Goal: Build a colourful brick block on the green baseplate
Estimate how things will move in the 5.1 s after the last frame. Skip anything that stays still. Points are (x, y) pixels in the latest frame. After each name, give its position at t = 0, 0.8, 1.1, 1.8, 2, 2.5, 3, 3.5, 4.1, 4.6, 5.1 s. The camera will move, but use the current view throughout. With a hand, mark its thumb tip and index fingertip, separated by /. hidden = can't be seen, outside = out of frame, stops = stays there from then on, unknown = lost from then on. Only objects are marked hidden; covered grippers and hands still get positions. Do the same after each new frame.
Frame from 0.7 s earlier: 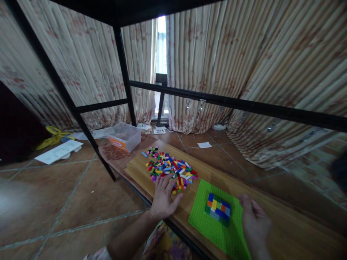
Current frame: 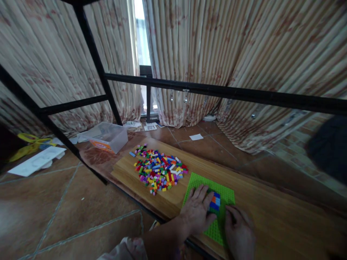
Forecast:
left hand: (218, 219)/(215, 194) (213, 218)/(215, 195) (213, 224)/(214, 203) (216, 231)/(216, 205) (211, 224)/(211, 206) (211, 223)/(212, 205) (208, 220)/(208, 204) (208, 220)/(209, 205) (169, 208)/(173, 205) (157, 193)/(158, 183) (161, 190)/(163, 186)

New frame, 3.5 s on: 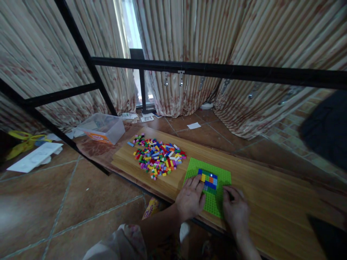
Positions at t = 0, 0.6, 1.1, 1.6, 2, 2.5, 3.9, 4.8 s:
light blue square brick: hidden hidden hidden hidden (183, 192) (194, 225) (209, 197) (202, 182)
left hand: (205, 197)/(206, 185) (169, 189)/(173, 186) (157, 177)/(157, 169) (160, 174)/(162, 171) (183, 193)/(182, 191) (194, 222)/(196, 228) (174, 169)/(180, 166) (195, 191)/(201, 180)
right hand: (225, 190)/(223, 188) (226, 193)/(224, 190) (226, 193)/(225, 190) (226, 192)/(225, 189) (200, 199)/(199, 188) (192, 228)/(188, 215) (209, 199)/(209, 195) (206, 186)/(205, 181)

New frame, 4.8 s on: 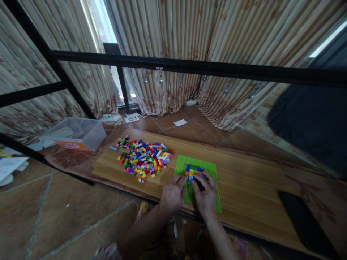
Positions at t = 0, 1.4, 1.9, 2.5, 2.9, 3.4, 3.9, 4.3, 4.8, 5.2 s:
left hand: (184, 188)/(190, 176) (184, 189)/(185, 189) (184, 191)/(185, 192) (185, 191)/(185, 192) (184, 192)/(186, 192) (184, 192)/(185, 193) (185, 192)/(186, 193) (153, 169)/(155, 164) (135, 159)/(137, 157) (155, 172)/(155, 168)

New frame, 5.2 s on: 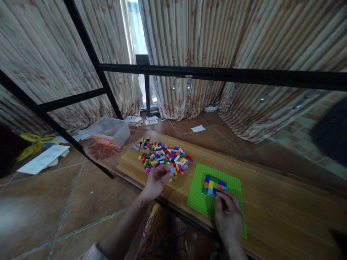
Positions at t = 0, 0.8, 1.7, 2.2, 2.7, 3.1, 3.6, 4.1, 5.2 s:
light blue square brick: (173, 170) (215, 217) (221, 198) (190, 191) (171, 181) stops
red square brick: hidden hidden hidden hidden hidden hidden (206, 203) (229, 200) (221, 192)
left hand: (175, 176)/(174, 172) (214, 224)/(218, 221) (201, 203)/(208, 192) (179, 195)/(183, 186) (155, 169)/(159, 163) (158, 164)/(160, 163) (205, 204)/(205, 210) (220, 207)/(221, 208) (219, 207)/(226, 197)
right hand: (219, 197)/(217, 194) (216, 223)/(212, 213) (223, 201)/(220, 196) (191, 193)/(190, 190) (182, 186)/(180, 184) (186, 189)/(183, 186) (206, 210)/(205, 198) (229, 205)/(229, 198) (227, 200)/(225, 194)

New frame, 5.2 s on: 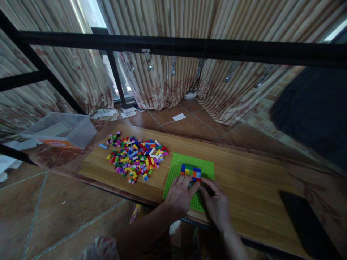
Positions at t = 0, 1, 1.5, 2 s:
left hand: (193, 194)/(200, 183) (170, 195)/(178, 186) (132, 194)/(137, 190) (144, 186)/(146, 178)
right hand: (200, 186)/(199, 180) (215, 198)/(211, 192) (202, 208)/(200, 201) (200, 209)/(199, 202)

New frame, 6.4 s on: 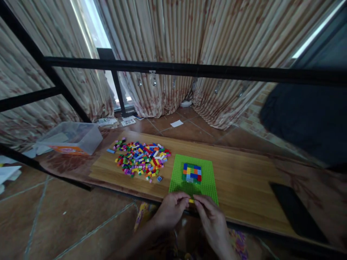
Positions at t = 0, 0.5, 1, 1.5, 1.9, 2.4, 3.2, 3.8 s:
long yellow brick: (191, 201) (196, 190) (196, 181) (198, 181) stops
left hand: (189, 199)/(192, 203) (190, 189)/(193, 188) (190, 191)/(194, 180) (192, 192)/(197, 181) (192, 193)/(197, 181) (193, 193)/(197, 182) (165, 191)/(169, 187) (133, 176)/(136, 173)
right hand: (197, 204)/(192, 197) (201, 193)/(198, 191) (201, 183)/(197, 182) (202, 183)/(199, 182) (203, 180)/(201, 179) (202, 179)/(200, 180) (205, 182)/(204, 182) (205, 184)/(205, 183)

